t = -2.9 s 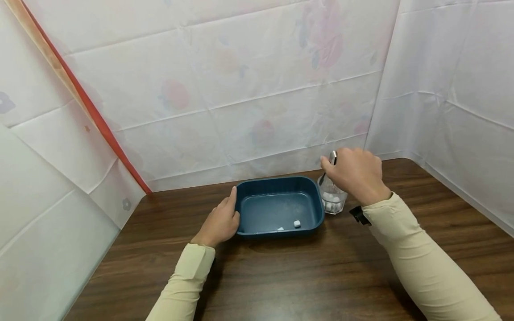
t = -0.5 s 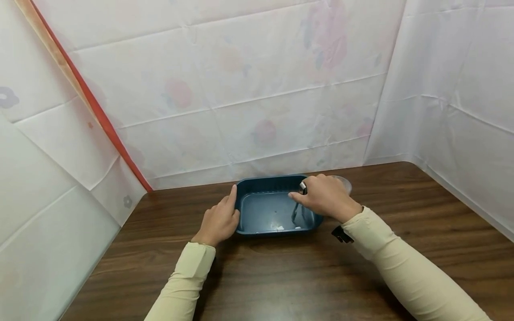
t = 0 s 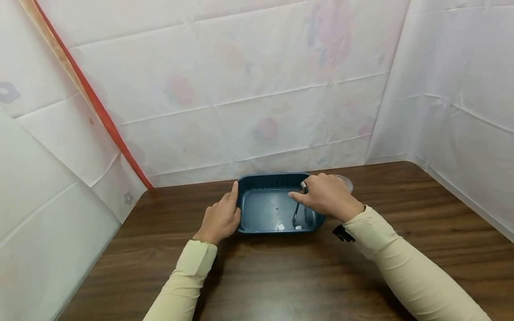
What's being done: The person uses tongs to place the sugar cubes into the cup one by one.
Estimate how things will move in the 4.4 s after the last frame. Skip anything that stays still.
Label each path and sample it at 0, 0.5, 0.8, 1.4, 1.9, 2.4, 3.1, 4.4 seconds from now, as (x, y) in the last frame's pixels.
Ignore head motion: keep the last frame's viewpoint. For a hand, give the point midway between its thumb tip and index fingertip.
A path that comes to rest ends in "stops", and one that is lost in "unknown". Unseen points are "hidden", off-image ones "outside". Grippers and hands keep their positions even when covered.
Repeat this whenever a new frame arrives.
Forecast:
metal tongs: (299, 204) (299, 205) (302, 204) (304, 204) (306, 204) (304, 202) (305, 197) (310, 185)
white sugar cube: (298, 227) (298, 227) (302, 224) (306, 222) (307, 222) (306, 220) (304, 215) (304, 204)
right hand: (296, 200) (296, 202) (297, 202) (296, 203) (297, 202) (296, 200) (298, 194) (303, 184)

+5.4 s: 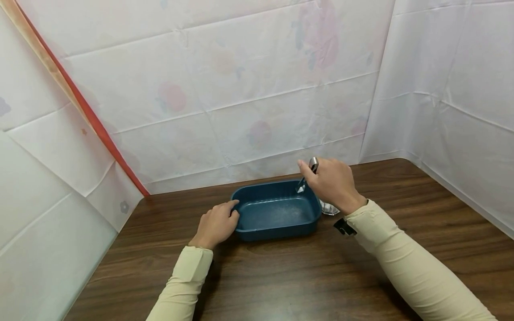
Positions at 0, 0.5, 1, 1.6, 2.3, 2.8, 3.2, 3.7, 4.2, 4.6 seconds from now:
metal tongs: (308, 174) (311, 171) (315, 167) (322, 164) (325, 164) (324, 166) (322, 166) stops
white sugar cube: (300, 190) (304, 186) (310, 181) hidden hidden hidden hidden hidden hidden hidden
right hand: (303, 173) (304, 171) (308, 166) (314, 163) (317, 162) (315, 167) (313, 172) (314, 175) stops

